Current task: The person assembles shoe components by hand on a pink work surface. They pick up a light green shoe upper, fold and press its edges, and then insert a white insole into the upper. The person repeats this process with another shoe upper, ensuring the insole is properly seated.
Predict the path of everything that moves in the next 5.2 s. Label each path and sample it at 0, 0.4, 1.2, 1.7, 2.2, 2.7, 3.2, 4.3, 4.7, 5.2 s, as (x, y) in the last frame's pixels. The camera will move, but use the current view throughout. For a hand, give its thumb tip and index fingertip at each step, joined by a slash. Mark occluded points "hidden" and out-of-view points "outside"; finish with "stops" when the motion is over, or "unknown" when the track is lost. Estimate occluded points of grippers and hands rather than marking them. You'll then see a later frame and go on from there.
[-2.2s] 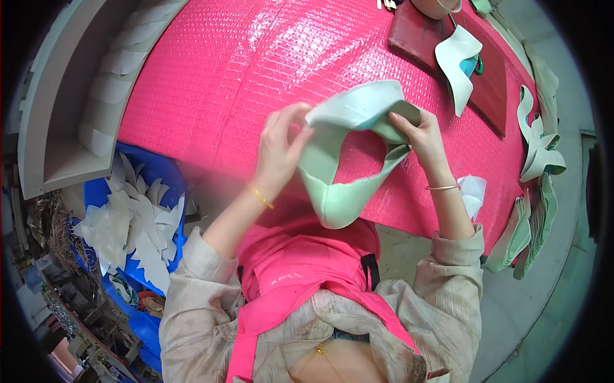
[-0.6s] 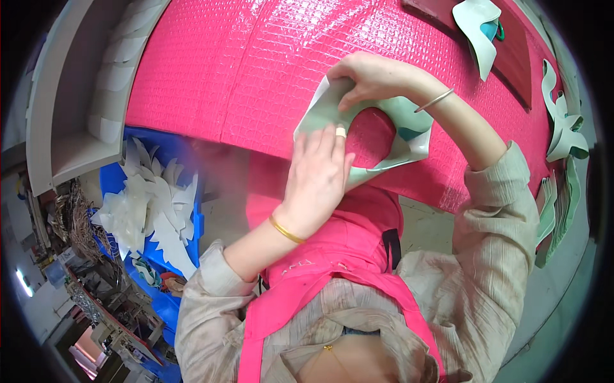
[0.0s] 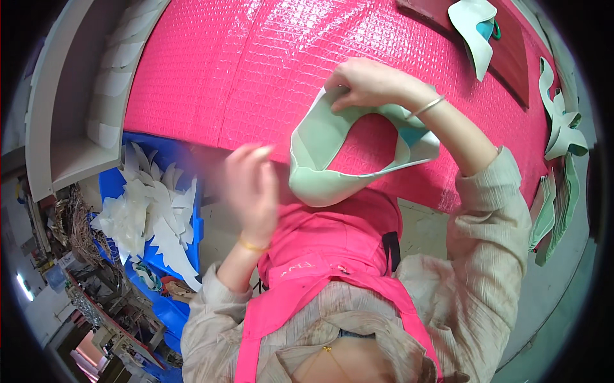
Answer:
light green shoe upper: (331, 139) (334, 151) (336, 159) (335, 163) (342, 158) (343, 158) (347, 155) (374, 136) (377, 157) (380, 168)
left hand: (280, 166)/(283, 150) (326, 173)/(333, 152) (340, 172)/(330, 137) (346, 158)/(338, 125) (358, 150)/(348, 118) (362, 146)/(354, 114) (377, 145)/(367, 109) (373, 174)/(372, 158) (367, 166)/(367, 137) (375, 149)/(381, 125)
right hand: (337, 107)/(329, 90) (344, 102)/(342, 86) (342, 116)/(342, 101) (343, 107)/(346, 92) (356, 101)/(363, 87) (369, 99)/(381, 90) (389, 113)/(401, 107) (390, 116)/(380, 106) (381, 112)/(379, 98) (383, 109)/(381, 94)

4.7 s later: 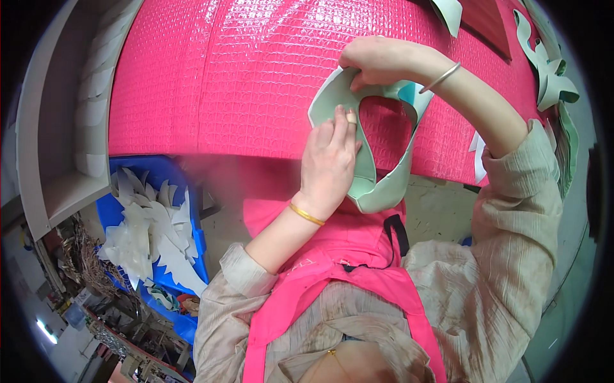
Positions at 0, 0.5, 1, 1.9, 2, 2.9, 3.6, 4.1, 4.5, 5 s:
light green shoe upper: (363, 134) (368, 145) (370, 134) (376, 133) (375, 133) (389, 136) (391, 124) (405, 133) (385, 131) (396, 124)
left hand: (354, 146)/(349, 115) (359, 127)/(360, 100) (365, 118)/(366, 93) (360, 133)/(358, 104) (358, 134)/(357, 102) (387, 115)/(386, 90) (394, 109)/(392, 90) (423, 78)/(424, 64) (426, 89)/(429, 80) (384, 120)/(387, 95)
right hand: (358, 88)/(354, 74) (361, 84)/(356, 70) (379, 83)/(371, 66) (372, 84)/(372, 69) (370, 82)/(376, 66) (392, 75)/(389, 66) (415, 91)/(431, 84) (434, 106)/(429, 98) (427, 136)/(426, 120) (405, 79)/(415, 74)

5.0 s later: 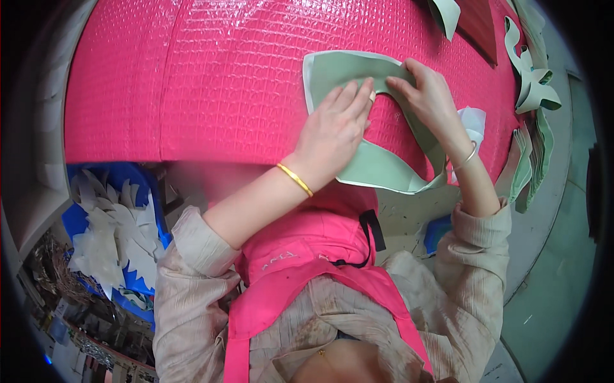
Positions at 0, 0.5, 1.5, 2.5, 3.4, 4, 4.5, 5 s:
light green shoe upper: (379, 124) (382, 130) (393, 114) (373, 123) (378, 71) (353, 115) (362, 99) (277, 101)
left hand: (366, 120)/(373, 94) (376, 112)/(386, 87) (395, 123)/(410, 108) (378, 124)/(402, 103) (403, 193)/(392, 190) (265, 174)/(278, 154) (270, 172)/(285, 161) (229, 117)/(206, 119)
right hand: (392, 77)/(402, 72) (391, 74)/(404, 70) (428, 127)/(427, 91) (406, 167)/(401, 127) (413, 75)/(406, 46) (321, 155)/(303, 129) (398, 143)/(387, 119) (295, 129)/(257, 102)

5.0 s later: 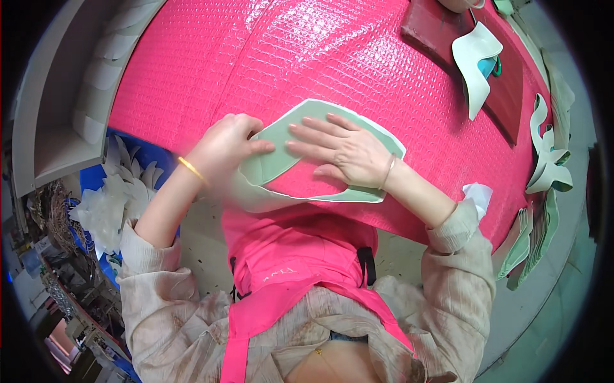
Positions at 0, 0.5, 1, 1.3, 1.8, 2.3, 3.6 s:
light green shoe upper: (312, 144) (320, 138) (300, 105) (327, 83) (372, 112) (377, 193) (551, 266)
left hand: (269, 145)/(249, 141) (353, 214)/(365, 180) (270, 67)/(290, 67) (294, 54)/(303, 59) (360, 55)/(359, 60) (355, 113)/(344, 118) outside
right hand: (320, 171)/(296, 140) (397, 135)/(384, 107) (320, 151)/(331, 149) (300, 117)/(320, 135) (339, 224)/(344, 215) (429, 148)/(409, 140) (528, 246)/(526, 250)

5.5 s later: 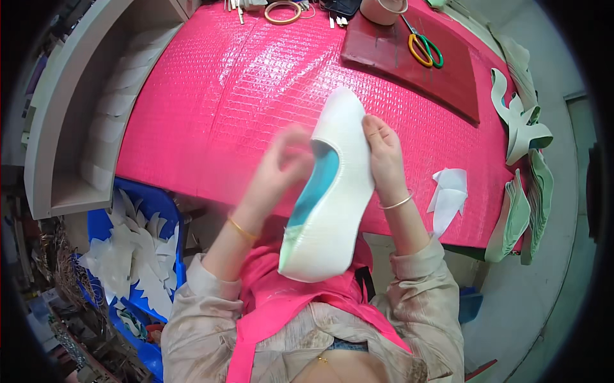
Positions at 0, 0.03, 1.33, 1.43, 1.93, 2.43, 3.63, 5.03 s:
white shoe upper with blue lining: (334, 187) (331, 187) (336, 194) (342, 191) (340, 132) (340, 132) (340, 132) (281, 190)
white triangular toe piece: (447, 209) (447, 209) (447, 209) (447, 209) (450, 210) (463, 200) (458, 179) (281, 153)
small bunch of white fabric pieces: (449, 190) (449, 190) (449, 190) (449, 190) (451, 189) (454, 182) (464, 181) (446, 178)
left hand: (307, 153)/(305, 132) (311, 156)/(309, 135) (293, 212)/(318, 156) (292, 203)/(308, 181) (415, 162)/(432, 152) (411, 205)/(426, 200) (457, 187)/(435, 187) (260, 153)/(258, 164)
right hand: (369, 116)/(351, 121) (369, 117)/(351, 123) (378, 176)/(364, 163) (376, 169)/(367, 162) (432, 220)/(449, 207) (462, 213)/(463, 212) (456, 198)/(467, 183) (302, 141)/(309, 154)

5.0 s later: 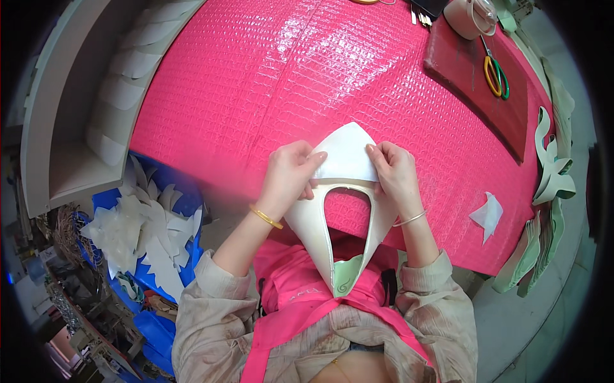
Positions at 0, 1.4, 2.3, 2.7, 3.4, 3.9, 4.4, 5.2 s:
white shoe upper with blue lining: (343, 201) (322, 209) (320, 135) stops
white triangular toe piece: (345, 156) (337, 149) (347, 76) stops
translucent white curved stiffener: (104, 139) (104, 139) (99, 144) (98, 141) (95, 130) (207, 204) (484, 279) (461, 204)
left hand: (323, 153)/(317, 163) (279, 209)/(292, 190) (127, 148)/(126, 144) (120, 143)/(120, 148) (72, 102)/(74, 102) (310, 260)/(317, 256) unknown
right hand: (371, 147)/(373, 161) (351, 183)/(344, 145) (382, 116)/(368, 101) (399, 139)/(385, 126) (158, 86)/(173, 133) (297, 38)/(240, 87) (490, 129)/(439, 116) (468, 182)/(452, 162)

